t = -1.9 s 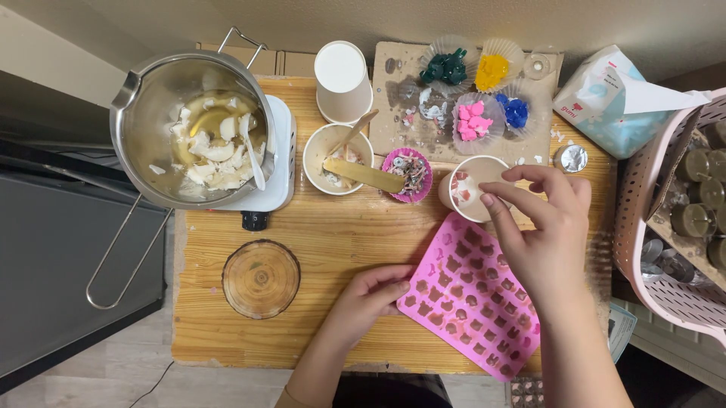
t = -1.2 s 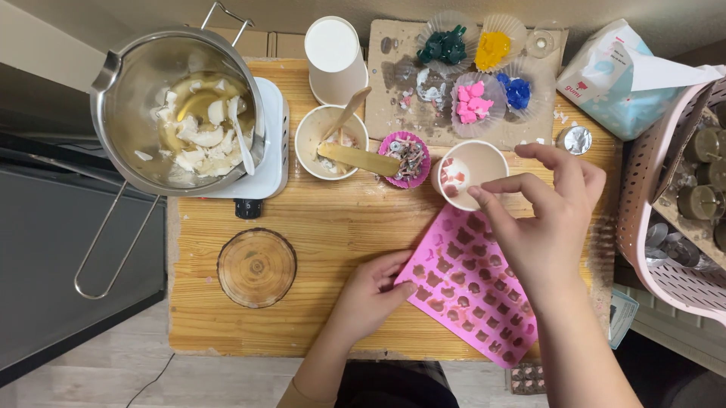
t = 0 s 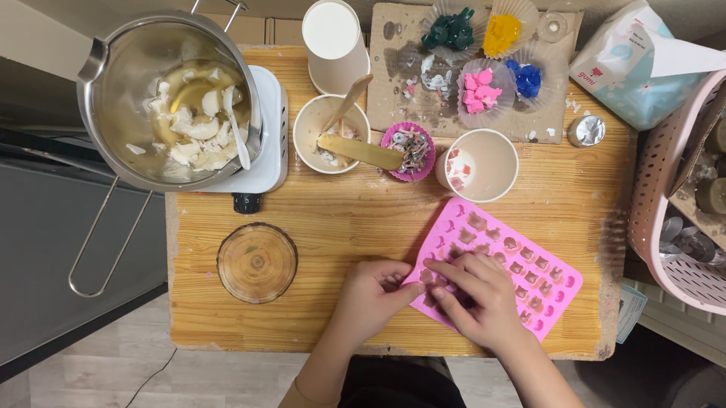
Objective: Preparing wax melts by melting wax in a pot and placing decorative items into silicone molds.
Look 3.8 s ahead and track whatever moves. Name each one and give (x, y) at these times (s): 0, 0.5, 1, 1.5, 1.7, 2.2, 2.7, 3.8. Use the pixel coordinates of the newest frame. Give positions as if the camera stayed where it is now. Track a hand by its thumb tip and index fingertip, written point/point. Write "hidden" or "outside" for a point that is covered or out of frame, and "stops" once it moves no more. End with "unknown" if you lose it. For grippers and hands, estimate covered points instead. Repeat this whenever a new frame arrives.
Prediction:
left hand: (421, 286)/(420, 279) (422, 281)/(426, 274) (419, 282)/(421, 274) (421, 284)/(424, 276) (422, 284)/(423, 277) (421, 281)/(424, 275) (405, 247)/(395, 231) (432, 209)/(421, 186)
right hand: (435, 291)/(434, 265) (430, 289)/(433, 264) (431, 286)/(431, 272) (441, 289)/(436, 271) (444, 287)/(436, 269) (438, 281)/(434, 268) (516, 221)/(520, 213) (509, 221)/(516, 209)

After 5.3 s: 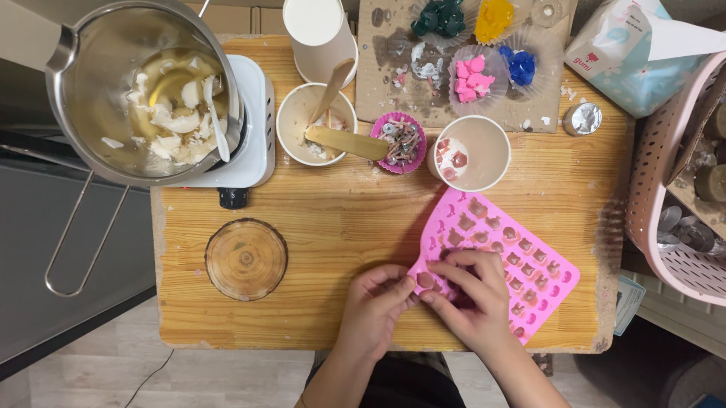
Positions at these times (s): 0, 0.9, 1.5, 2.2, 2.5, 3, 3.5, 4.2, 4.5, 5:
pink silicone mold: (493, 264) (483, 271) (459, 284) (465, 290) (466, 291) stops
small reddish-brown wax piece: (425, 280) (458, 216) (487, 158) hidden hidden hidden hidden hidden hidden hidden
reddish-brown wax animal shape: hidden (447, 239) (447, 239) (447, 239) (447, 239) (447, 239) (447, 239) (455, 242) (484, 229) (470, 156)
left hand: (408, 279)/(412, 274) (393, 275)/(390, 272) (381, 315)/(364, 322) (426, 242)/(410, 236) (433, 242)/(442, 247) (424, 237)/(435, 250) (426, 239)/(442, 249) (428, 238)/(441, 247) (428, 239)/(431, 256) (428, 237)/(419, 251)
right hand: (421, 297)/(435, 266) (467, 300)/(469, 279) (485, 162)/(501, 149) (465, 233)/(464, 226) (470, 243)/(465, 243) (461, 243)/(459, 244) (467, 248)/(469, 234) (444, 263)/(455, 240) (489, 246)/(488, 237) (487, 170)/(489, 163)

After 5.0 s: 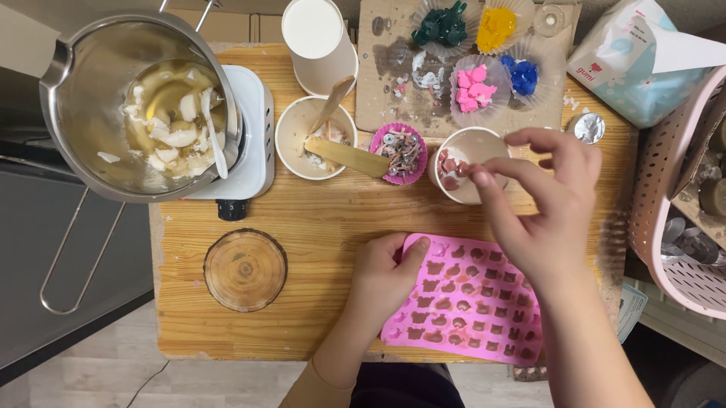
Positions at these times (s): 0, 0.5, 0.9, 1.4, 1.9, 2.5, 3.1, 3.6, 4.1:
pink silicone mold: (468, 298) (470, 297) (467, 297) (471, 291) (474, 292) (473, 289) (476, 290) (476, 292) (482, 287)
reddish-brown wax animal shape: (434, 267) (434, 267) (434, 267) (434, 267) (434, 267) (448, 271) (461, 197) hidden hidden
left hand: (426, 242)/(417, 255) (423, 237)/(415, 252) (428, 244)/(431, 258) (427, 260)/(440, 265) (427, 253)/(440, 260) (424, 251)/(439, 256) (429, 279)/(418, 251) (428, 302)/(421, 289) (432, 285)/(435, 275)
right hand: (484, 176)/(485, 169) (515, 165)/(521, 158) (461, 264)/(467, 241) (455, 251)/(466, 240) (460, 253)/(466, 240) (443, 274)/(454, 252) (482, 184)/(496, 176) (479, 256)/(481, 237) (442, 297)/(450, 261)

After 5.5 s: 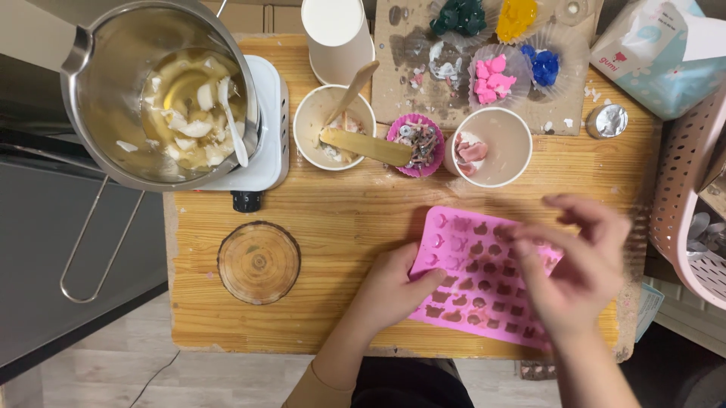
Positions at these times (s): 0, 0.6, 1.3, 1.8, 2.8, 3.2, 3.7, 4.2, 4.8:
pink silicone mold: (490, 278) (495, 269) (502, 272) (502, 271) (502, 265) (496, 274) (495, 260) (510, 256) (512, 255)
reddish-brown wax animal shape: (448, 281) (448, 281) (448, 281) (462, 278) (469, 253) (535, 209) hidden hidden hidden
reddish-brown wax animal shape: (440, 297) (440, 297) (440, 297) (440, 297) (440, 297) (440, 297) (440, 297) (440, 297) (482, 260)
left hand: (442, 271)/(442, 259) (451, 288)/(451, 274) (445, 286)/(447, 278) (446, 286)/(444, 280) (445, 278)/(451, 270) (448, 321)/(453, 271) (450, 289)/(452, 282) (447, 279)/(453, 276) (450, 275)/(455, 269)
right hand: (511, 238)/(520, 226) (516, 192)/(524, 177) (448, 292)/(463, 264) (448, 292)/(459, 263) (467, 259)/(476, 246) (535, 211)/(542, 206) (512, 224)/(517, 215) (456, 287)/(468, 259) (459, 279)/(471, 255)

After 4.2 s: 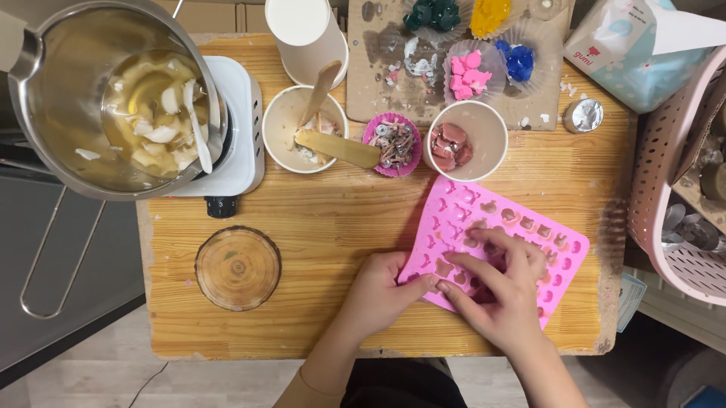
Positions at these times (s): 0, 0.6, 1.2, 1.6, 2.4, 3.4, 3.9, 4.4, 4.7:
pink silicone mold: (495, 254) (496, 253) (488, 259) (486, 257) (501, 258) (499, 256) (470, 260) (444, 265) (447, 269)
reddish-brown wax animal shape: (444, 267) (453, 264) (470, 152) hidden hidden hidden hidden hidden hidden
reddish-brown wax animal shape: (423, 308) (423, 308) (423, 308) (423, 308) (423, 308) (476, 275) (483, 156) hidden hidden
left hand: (434, 279)/(439, 275) (436, 275)/(441, 268) (435, 301)/(439, 280) (436, 301)/(438, 288) (423, 290)/(429, 300) (423, 294)/(426, 297) (394, 290)/(395, 309) (370, 299)/(353, 313) (401, 237)/(391, 222)
right hand: (442, 287)/(453, 258) (445, 279)/(455, 254) (474, 154)/(484, 146) (493, 172)/(506, 146) (439, 306)/(452, 278) (469, 287)/(488, 268) (488, 159)/(508, 145) (445, 150)/(449, 119) (482, 192)/(487, 184)

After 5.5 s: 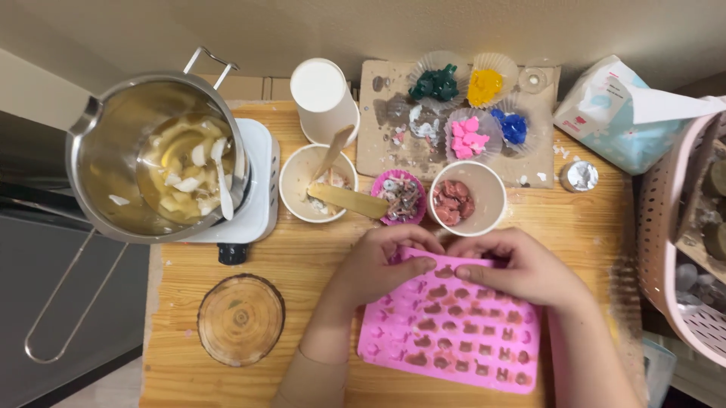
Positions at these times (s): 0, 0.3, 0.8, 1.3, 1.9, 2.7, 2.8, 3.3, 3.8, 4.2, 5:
pink silicone mold: (451, 318) (455, 328) (466, 329) (460, 323) (458, 327) (453, 330) (453, 332) (454, 334) (436, 312) (446, 313) (446, 316)
rounded reddish-brown wax piece: (445, 272) (445, 272) (445, 272) (450, 273) (445, 276) (428, 255) (430, 250) hidden hidden hidden hidden
left hand: (432, 268)/(438, 251) (438, 276)/(445, 265) (467, 294)/(448, 273) (461, 288)/(444, 261) (460, 288)/(446, 269) (433, 262)/(425, 251) (435, 256)/(428, 246) (455, 227)/(447, 201) (461, 281)/(449, 268) (451, 279)/(439, 262) (448, 292)/(438, 267)
right hand: (463, 277)/(453, 267) (464, 287)/(454, 281) (471, 282)/(462, 278) (469, 272)/(458, 272) (466, 277)/(456, 274) (455, 278)/(446, 274) (452, 279)/(443, 273) (448, 301)/(440, 282) (456, 284)/(443, 275) (459, 293)/(445, 282) (464, 283)/(448, 276)

